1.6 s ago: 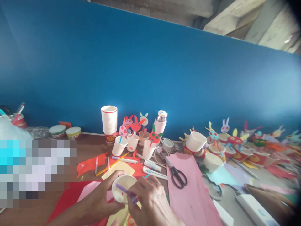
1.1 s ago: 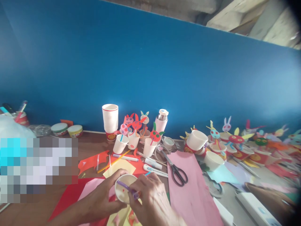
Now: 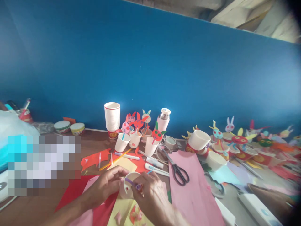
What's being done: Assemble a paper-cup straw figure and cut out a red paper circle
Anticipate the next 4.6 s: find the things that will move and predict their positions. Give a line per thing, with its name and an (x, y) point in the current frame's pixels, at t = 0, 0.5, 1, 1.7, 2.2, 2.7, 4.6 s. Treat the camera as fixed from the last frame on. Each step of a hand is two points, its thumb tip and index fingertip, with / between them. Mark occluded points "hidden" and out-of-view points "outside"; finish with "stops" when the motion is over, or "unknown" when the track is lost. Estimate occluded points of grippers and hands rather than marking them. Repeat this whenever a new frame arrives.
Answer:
white paper cup: (129, 186) (128, 187) (128, 185) (128, 185) (129, 183) (128, 181) (122, 180)
purple and orange straw assembly: (132, 183) (132, 183) (131, 183) (131, 185) (129, 180) (129, 178) (120, 171)
left hand: (125, 180)/(129, 177) (126, 176)/(126, 183) (124, 175)/(123, 182) (123, 173)/(121, 180) (122, 168)/(122, 172) (125, 171)/(121, 175) (125, 172)/(124, 168)
right hand: (137, 185)/(135, 189) (137, 185)/(135, 190) (134, 185)/(133, 190) (134, 186)/(131, 188) (133, 187)/(130, 184) (135, 185)/(131, 172) (139, 175)/(135, 172)

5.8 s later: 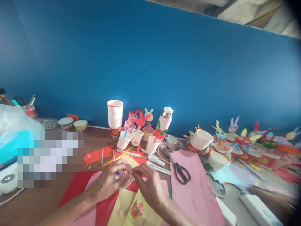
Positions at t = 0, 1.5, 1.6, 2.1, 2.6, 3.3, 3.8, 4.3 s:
purple and orange straw assembly: (122, 174) (125, 180) (125, 180) (126, 182) (127, 183) (127, 183) (122, 178) (121, 177)
left hand: (132, 173)/(130, 178) (127, 180)/(125, 184) (127, 181)/(124, 185) (130, 183)/(129, 187) (131, 186)/(133, 187) (131, 184)/(132, 190) (130, 180)/(132, 185) (132, 179)/(132, 185)
right hand: (137, 173)/(131, 173) (129, 185)/(131, 178) (128, 185)/(130, 179) (131, 199)/(128, 174) (125, 192)/(127, 174) (127, 191)/(128, 174) (131, 186)/(133, 176) (129, 185)/(129, 176)

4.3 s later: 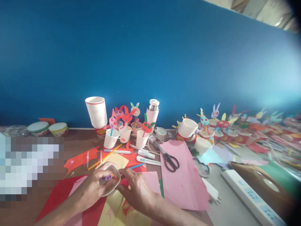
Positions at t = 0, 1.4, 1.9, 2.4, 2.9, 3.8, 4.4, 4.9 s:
right hand: (117, 185)/(117, 176) (124, 181)/(120, 184) (125, 184)/(124, 187) (126, 184)/(121, 183) (124, 185)/(118, 185) (115, 186)/(114, 174) (123, 184)/(118, 181) (125, 185)/(121, 185)

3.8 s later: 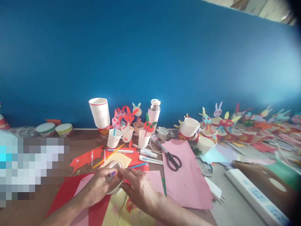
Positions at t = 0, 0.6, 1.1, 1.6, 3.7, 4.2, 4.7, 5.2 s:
white paper cup: (115, 178) (115, 178) (116, 178) (117, 179) (124, 172) (119, 185) (120, 185) (121, 186)
purple and orange straw assembly: (112, 174) (111, 175) (113, 177) (114, 178) (126, 169) (120, 178) stops
right hand: (119, 183)/(117, 172) (126, 181)/(121, 179) (128, 183)/(124, 183) (129, 182)/(126, 183) (131, 167)/(129, 168) (121, 184)/(123, 181) (121, 182)/(126, 180) (121, 182)/(126, 180)

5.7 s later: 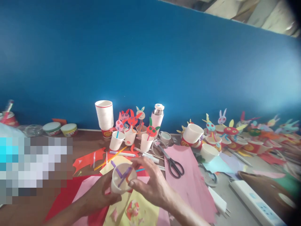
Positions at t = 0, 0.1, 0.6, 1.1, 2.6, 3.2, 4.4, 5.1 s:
white paper cup: (122, 180) (122, 177) (121, 170) (127, 173) (127, 170) (126, 173) (123, 178) (124, 178)
purple and orange straw assembly: (124, 175) (123, 173) (122, 164) (128, 162) (122, 164) (122, 165) (124, 169) (125, 167)
left hand: (122, 194)/(127, 169) (122, 189)/(126, 166) (127, 181)/(127, 161) (116, 165)/(121, 161) (115, 167)/(115, 170) (115, 168)/(116, 170) (118, 170)/(118, 173) (117, 170)/(119, 173)
right hand: (128, 185)/(131, 162) (128, 185)/(134, 158) (120, 190)/(130, 158) (128, 181)/(127, 163) (129, 180)/(127, 160) (137, 164)/(136, 166) (135, 172)/(134, 175) (139, 170)/(133, 171)

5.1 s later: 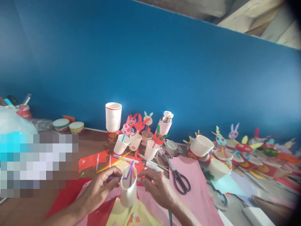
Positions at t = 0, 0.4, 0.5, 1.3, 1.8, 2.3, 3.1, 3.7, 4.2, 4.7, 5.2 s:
purple and orange straw assembly: (130, 174) (130, 180) (130, 180) (131, 184) (132, 183) (132, 183) (130, 179) (127, 173) (127, 176) stops
left hand: (123, 177)/(124, 181) (122, 183)/(123, 181) (121, 184)/(123, 176) (120, 185)/(123, 177) (121, 187)/(121, 192) (122, 187)/(123, 192) (123, 185)/(128, 185) (118, 175)/(120, 176) stops
right hand: (144, 180)/(137, 179) (139, 184)/(136, 184) (139, 185)/(136, 182) (124, 210)/(139, 165) (131, 199)/(135, 168) (130, 199)/(136, 167) (135, 197)/(136, 167) (140, 189)/(139, 166) (141, 183)/(139, 189) (144, 183)/(138, 187) (138, 184)/(136, 184)

